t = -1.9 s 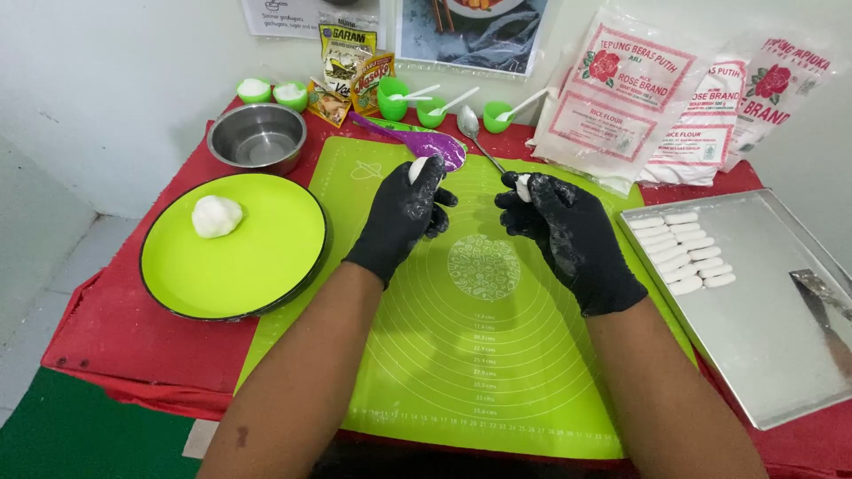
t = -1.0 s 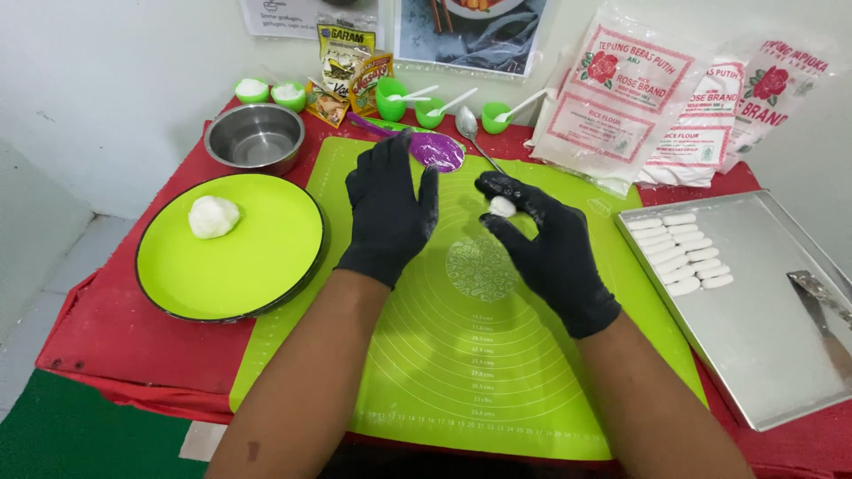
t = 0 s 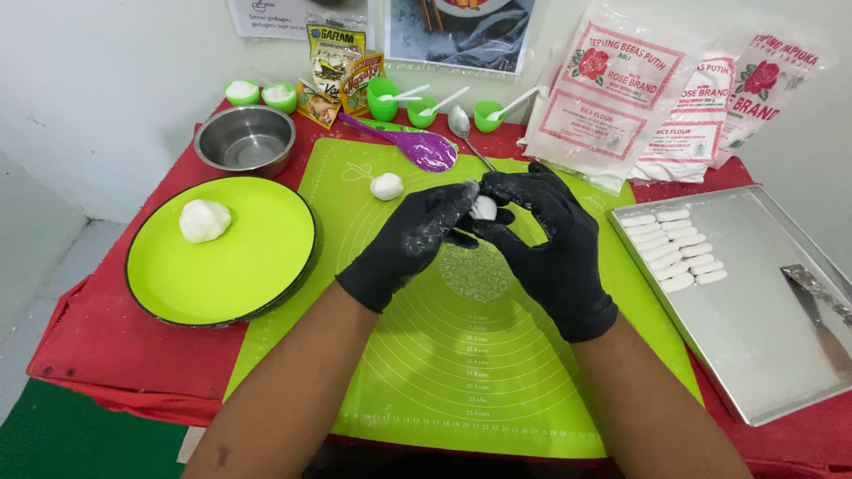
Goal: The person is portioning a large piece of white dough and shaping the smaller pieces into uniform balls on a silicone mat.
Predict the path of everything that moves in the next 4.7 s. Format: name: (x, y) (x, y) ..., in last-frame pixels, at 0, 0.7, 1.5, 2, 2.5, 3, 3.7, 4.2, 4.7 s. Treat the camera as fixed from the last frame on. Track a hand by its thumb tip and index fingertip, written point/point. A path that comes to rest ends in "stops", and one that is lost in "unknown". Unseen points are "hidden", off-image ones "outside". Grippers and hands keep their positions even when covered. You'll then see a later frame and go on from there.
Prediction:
small white dough piece: (483, 208) (490, 206) (452, 233) (433, 247) (396, 296) (445, 223) hidden hidden hidden
left hand: (479, 186)/(490, 201) (486, 208)/(490, 196) (487, 206)/(489, 196) (375, 134)/(404, 116) (375, 138)/(404, 118) (443, 162)/(482, 165) (448, 174)/(508, 179) (454, 162)/(511, 170) (414, 164)/(469, 154)
right hand: (467, 223)/(489, 182) (481, 210)/(487, 177) (471, 216)/(477, 190) (443, 255)/(426, 229) (405, 299)/(385, 294) (440, 231)/(436, 211) (474, 204)/(472, 141) (453, 225)/(451, 151) (424, 269)/(419, 200)

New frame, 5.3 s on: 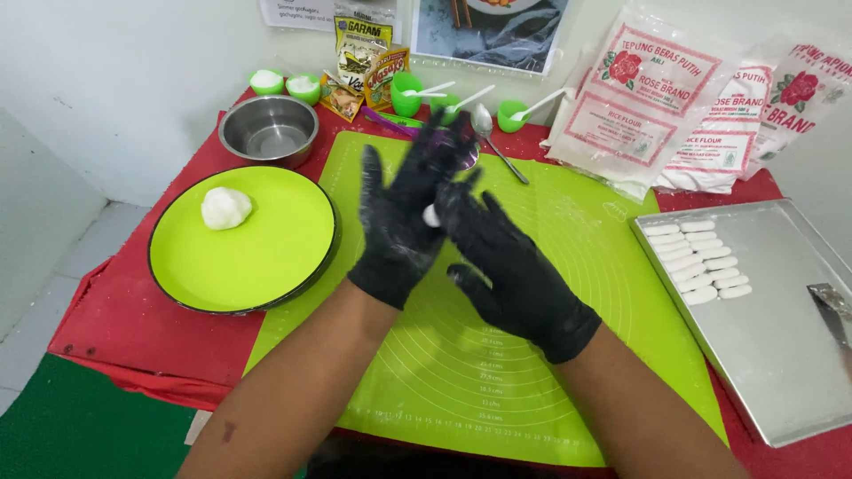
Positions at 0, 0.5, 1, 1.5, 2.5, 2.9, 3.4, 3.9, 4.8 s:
small white dough piece: (431, 216) (421, 225) (417, 223) (418, 226) (421, 232) (424, 232) (428, 232) (433, 227) (465, 243)
left hand: (364, 142)/(439, 111) (343, 141)/(416, 105) (350, 146)/(409, 109) (372, 151)/(429, 121) (343, 141)/(418, 106) (444, 162)/(511, 164) (350, 141)/(423, 106) (335, 144)/(400, 102) (419, 161)/(481, 157)
right hand: (446, 271)/(436, 219) (437, 298)/(421, 249) (431, 306)/(417, 247) (430, 305)/(419, 248) (449, 315)/(424, 276) (451, 285)/(437, 214) (456, 297)/(426, 254) (449, 274)/(438, 233) (454, 273)/(449, 186)

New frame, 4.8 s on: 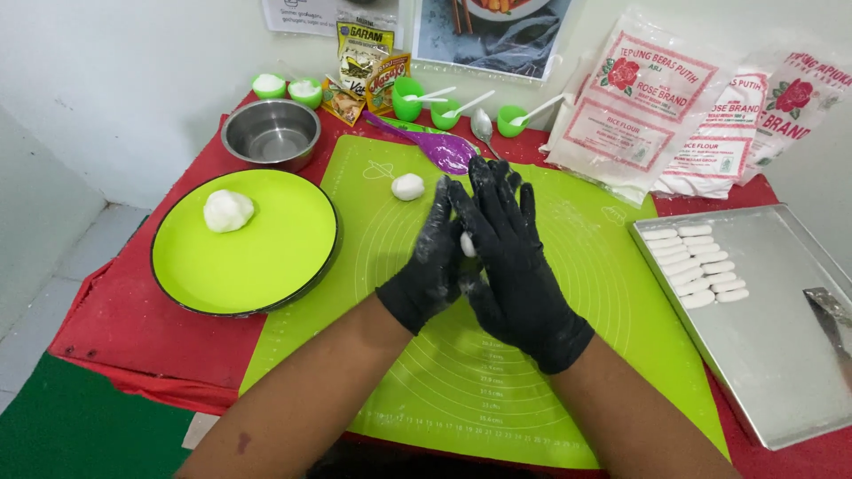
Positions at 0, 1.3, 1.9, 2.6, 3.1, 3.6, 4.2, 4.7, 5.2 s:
small white dough piece: (467, 243) hidden (456, 256) (457, 221) (466, 212) (500, 214) (522, 212) (516, 204) (519, 202)
left hand: (423, 162)/(483, 160) (388, 158)/(451, 133) (423, 165)/(471, 149) (469, 159)/(498, 156) (451, 161)/(497, 163) (494, 186)/(515, 180) (514, 202)/(528, 199) (518, 213)/(520, 198) (522, 214)/(522, 191)
right hand: (456, 272)/(452, 187) (432, 300)/(426, 224) (453, 268)/(454, 246) (474, 245)/(479, 197) (474, 253)/(473, 206) (494, 227)/(504, 201) (511, 222)/(528, 195) (519, 215)/(526, 196) (529, 213)/(533, 198)

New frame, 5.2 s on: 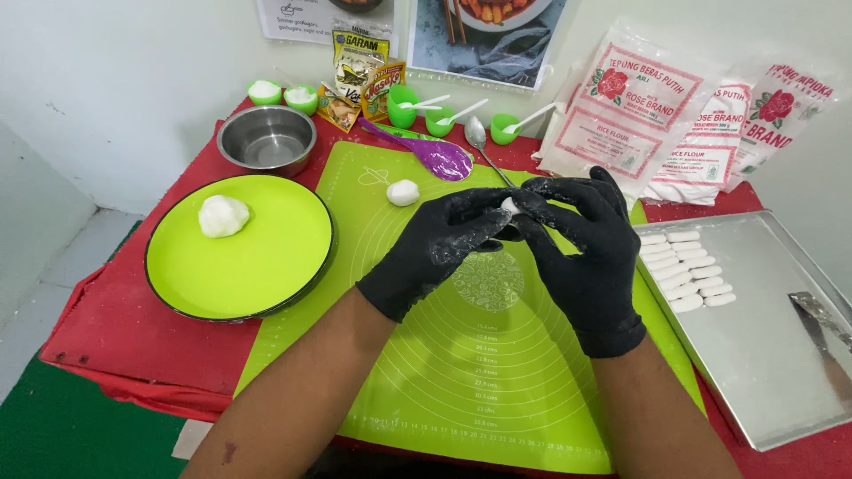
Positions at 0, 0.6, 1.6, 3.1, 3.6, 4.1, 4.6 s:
small white dough piece: (510, 206) (511, 214) (518, 219) hidden (492, 295) (486, 259) (481, 262)
left hand: (513, 217)/(513, 195) (507, 209)/(509, 198) (498, 206)/(506, 206) (479, 212)/(467, 184) (478, 216)/(463, 191) stops
right hand: (520, 217)/(523, 202) (511, 226)/(520, 203) (505, 224)/(519, 206) (484, 255)/(475, 231) (479, 313)/(496, 291) (486, 272)/(482, 250) (488, 274)/(487, 257)

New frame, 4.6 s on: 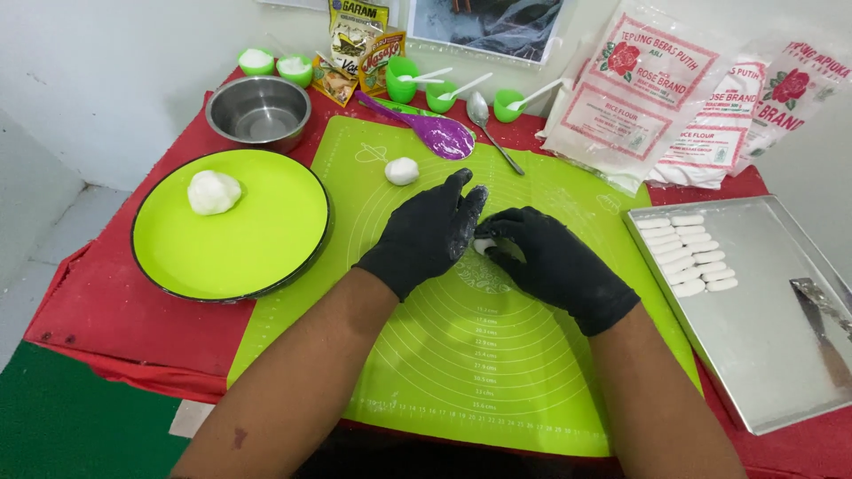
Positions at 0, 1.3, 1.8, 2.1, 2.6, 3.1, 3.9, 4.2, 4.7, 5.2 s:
small white dough piece: (483, 245) (487, 269) (469, 247) (468, 240) (511, 294) (419, 200) (411, 220) (411, 225) (422, 266) (463, 259)
left hand: (480, 196)/(465, 173) (440, 332)/(421, 259) (443, 332)/(402, 253) (443, 332)/(394, 249) (445, 339)/(387, 250) (423, 339)/(371, 264) (427, 344)/(372, 261) (427, 344)/(371, 262) (428, 344)/(372, 259) (464, 330)/(424, 247)
right hand: (490, 257)/(489, 240) (482, 322)/(480, 253) (451, 277)/(453, 208) (445, 254)/(444, 196) (526, 317)/(503, 283) (415, 204)/(414, 190) (416, 224)/(401, 209) (412, 229)/(397, 208) (419, 272)/(408, 263) (500, 269)/(484, 216)

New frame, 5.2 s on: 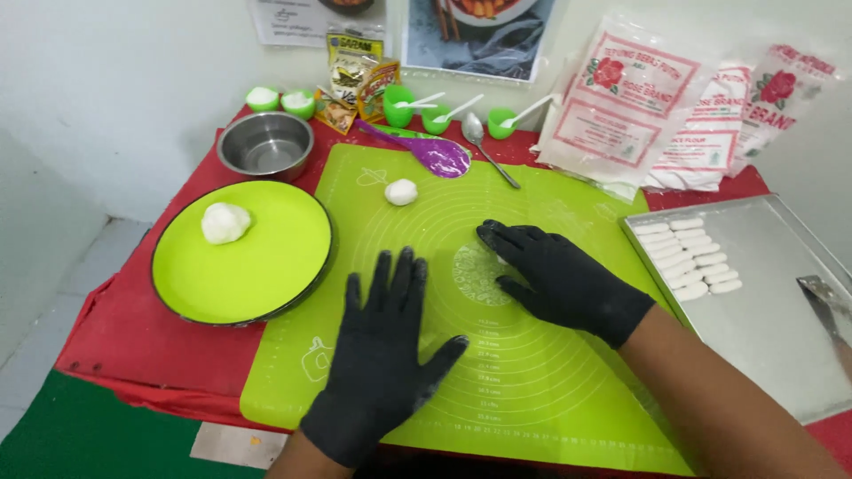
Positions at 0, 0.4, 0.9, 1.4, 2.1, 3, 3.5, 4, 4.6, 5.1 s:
small white dough piece: (461, 271) (492, 264) (507, 284) (497, 276) (504, 290) (469, 245) (524, 296) (520, 295) (516, 293) hidden
left hand: (463, 341)/(420, 263) (468, 341)/(438, 274) stops
right hand: (498, 280)/(480, 229) (490, 270)/(481, 251) (526, 328)/(503, 283) (494, 328)/(490, 255) (519, 361)/(503, 283) (446, 253)/(442, 199) (558, 376)/(546, 293) (429, 238)/(429, 195) (548, 371)/(530, 293) (449, 276)/(447, 215)

